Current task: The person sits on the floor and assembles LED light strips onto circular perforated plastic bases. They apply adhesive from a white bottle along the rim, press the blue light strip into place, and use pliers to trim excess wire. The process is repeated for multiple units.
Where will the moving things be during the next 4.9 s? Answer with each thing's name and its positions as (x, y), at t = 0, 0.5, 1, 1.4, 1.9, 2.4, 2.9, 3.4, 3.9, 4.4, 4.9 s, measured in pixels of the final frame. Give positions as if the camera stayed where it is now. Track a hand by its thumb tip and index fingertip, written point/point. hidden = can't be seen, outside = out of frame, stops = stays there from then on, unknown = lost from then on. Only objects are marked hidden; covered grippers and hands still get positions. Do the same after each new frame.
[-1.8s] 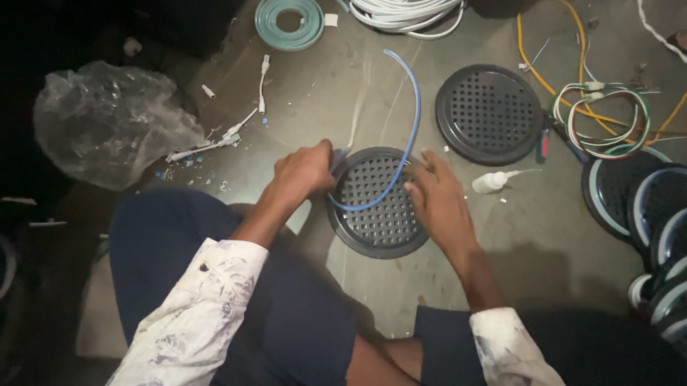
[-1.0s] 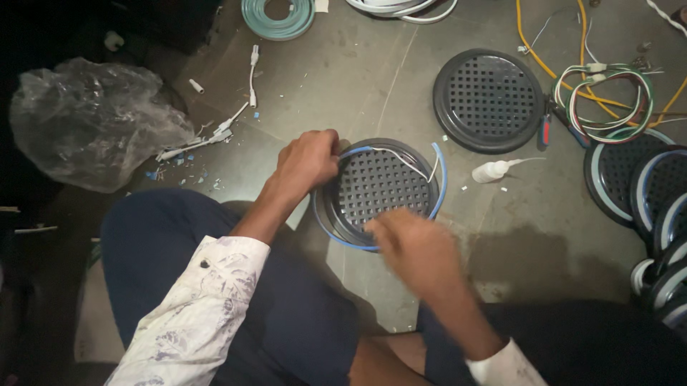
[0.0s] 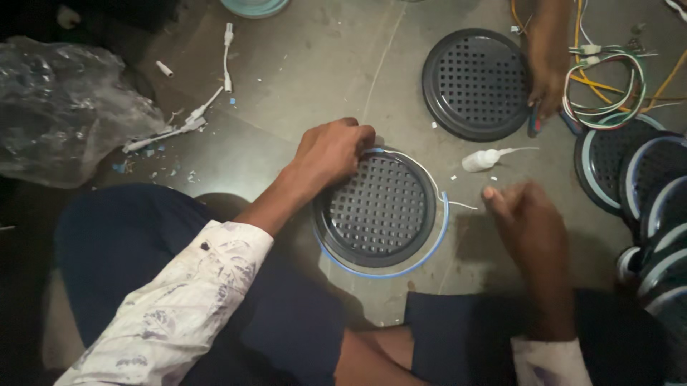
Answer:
white glue bottle with long nozzle: (481, 160) (480, 160) (476, 167) (456, 181) (451, 181) (444, 178) (439, 178) (488, 171) (507, 168) stops
right hand: (487, 201)/(505, 204) (472, 166)/(477, 153) (464, 178)/(484, 158) (454, 189)/(464, 167) (452, 190)/(461, 168) (446, 189)/(454, 167) (443, 189)/(449, 169) (485, 177)/(500, 168) (499, 171)/(521, 168) (441, 195)/(451, 189) (445, 157)/(449, 122)

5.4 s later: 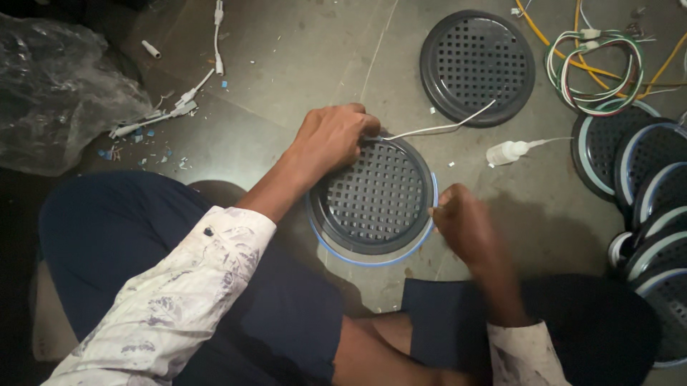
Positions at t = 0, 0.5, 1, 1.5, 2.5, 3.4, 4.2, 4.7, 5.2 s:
black perforated round plastic base: (371, 195) (372, 196) (372, 194) (374, 194) (376, 192) (372, 182) (384, 180) stops
blue LED strip with white lead: (331, 250) (337, 232) (338, 232) (340, 232) (342, 229) (331, 215) (346, 218) (338, 215) (339, 210)
left hand: (353, 145)/(373, 134) (353, 145)/(373, 132) (352, 143)/(373, 132) (351, 143)/(374, 132) (328, 158)/(322, 149) (333, 145)/(328, 133) (332, 156)/(332, 145) (340, 148)/(326, 140) (345, 142)/(334, 136)
right hand: (434, 205)/(446, 202) (467, 164)/(468, 149) (435, 188)/(448, 174) (433, 187)/(449, 172) (390, 212)/(395, 197) (344, 241)/(340, 219) (355, 233)/(347, 206) (353, 234)/(346, 206) (351, 228)/(344, 203)

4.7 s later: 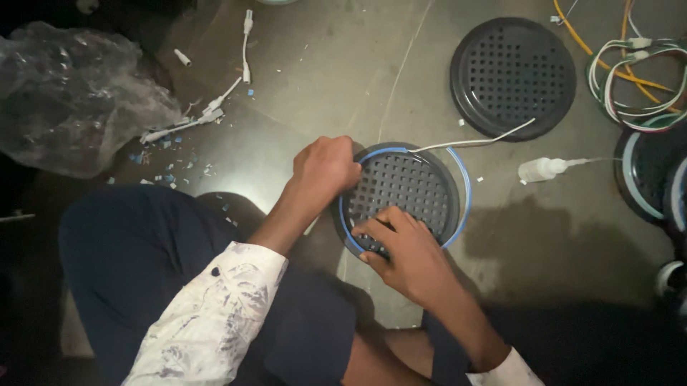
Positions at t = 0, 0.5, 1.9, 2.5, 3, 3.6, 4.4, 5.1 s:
blue LED strip with white lead: (351, 238) (353, 233) (364, 245) (362, 250) (364, 252) (364, 251) (364, 248) (362, 246)
white glue bottle with long nozzle: (541, 168) (541, 168) (560, 171) (472, 166) (463, 169) (460, 169) (519, 169) (494, 176)
left hand: (358, 166)/(345, 158) (364, 162)/(353, 154) (363, 160)/(384, 144) (364, 164)/(381, 148) (365, 163)/(384, 150) (367, 165)/(384, 149) (368, 155)/(384, 148) (363, 163)/(377, 150)
right hand: (364, 261)/(358, 232) (363, 255)/(357, 230) (556, 175)/(566, 173) (475, 182)/(482, 156) (466, 185)/(469, 162) (464, 183)/(467, 160) (515, 186)/(526, 169) (493, 183)/(496, 171)

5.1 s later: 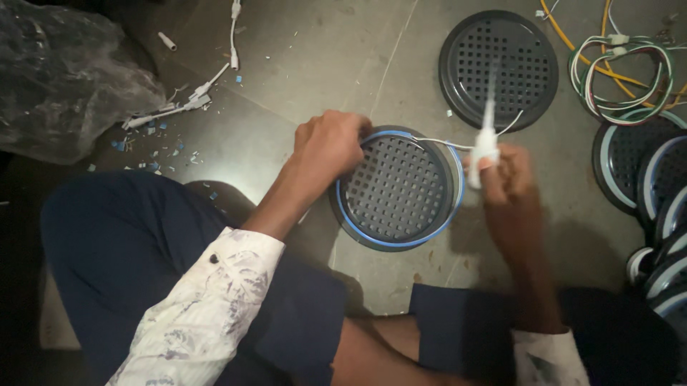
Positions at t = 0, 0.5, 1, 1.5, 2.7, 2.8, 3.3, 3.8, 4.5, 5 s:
blue LED strip with white lead: (353, 227) (353, 222) (344, 200) (346, 201) (347, 200) (347, 200) (348, 199) stops
white glue bottle with long nozzle: (484, 153) (451, 171) (478, 163) (482, 156) (448, 151) (445, 150) (450, 150) (495, 152) (494, 146) (466, 156)
left hand: (354, 143)/(368, 130) (359, 139)/(355, 134) (367, 131)/(382, 118) (361, 137)/(382, 121) (363, 132)/(374, 126) (361, 133)/(373, 126) (361, 133)/(373, 128) (362, 136)/(373, 126) (363, 141)/(375, 127) (388, 166)/(382, 127)
right hand: (483, 160)/(486, 148) (451, 179)/(459, 170) (478, 173)/(483, 168) (480, 165)/(493, 152) (456, 165)/(460, 143) (454, 165)/(459, 143) (459, 163)/(464, 145) (491, 162)/(503, 152) (485, 152)/(492, 142) (458, 161)/(469, 153)

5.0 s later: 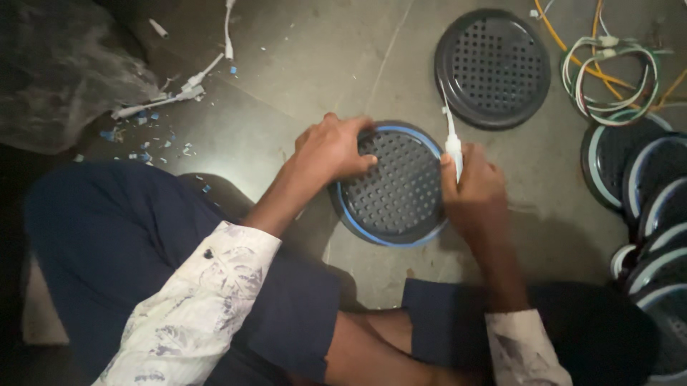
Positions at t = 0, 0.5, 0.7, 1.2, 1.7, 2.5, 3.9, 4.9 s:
blue LED strip with white lead: (339, 191) (345, 197) (343, 183) (336, 173) (338, 170) (336, 173) (335, 171) (374, 125)
white glue bottle with long nozzle: (454, 154) (460, 161) (467, 171) (501, 161) (474, 150) (443, 138) (470, 147) (485, 165)
left hand: (378, 163)/(372, 124) (369, 173)/(365, 127) (362, 148)/(375, 109) (353, 127)/(374, 115) (354, 127)/(372, 115) (352, 127)/(369, 117) (355, 127)/(370, 116) (364, 125)/(372, 119)
right hand: (446, 159)/(457, 152) (455, 163)/(464, 155) (461, 176)/(468, 172) (496, 166)/(491, 160) (466, 157)/(478, 136) (446, 150)/(452, 126) (468, 151)/(472, 141) (486, 168)/(489, 169)

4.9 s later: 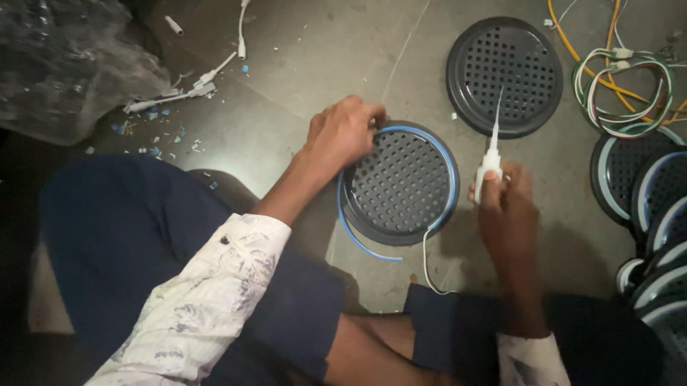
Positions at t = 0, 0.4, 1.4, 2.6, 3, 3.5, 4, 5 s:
white glue bottle with long nozzle: (488, 172) (482, 163) (456, 153) (495, 157) (482, 155) (469, 163) (473, 175) (468, 147)
left hand: (372, 129)/(379, 124) (364, 135)/(379, 126) (364, 134)/(377, 127) (364, 138)/(376, 127) (363, 134)/(375, 125) (357, 149)/(357, 133) (370, 121)/(380, 111) (367, 128)/(390, 116)
right hand: (489, 174)/(492, 175) (483, 165)/(488, 161) (459, 164)/(468, 143) (488, 163)/(498, 150) (479, 161)/(481, 151) (465, 166)/(470, 161) (471, 178)/(475, 179) (471, 160)/(477, 135)

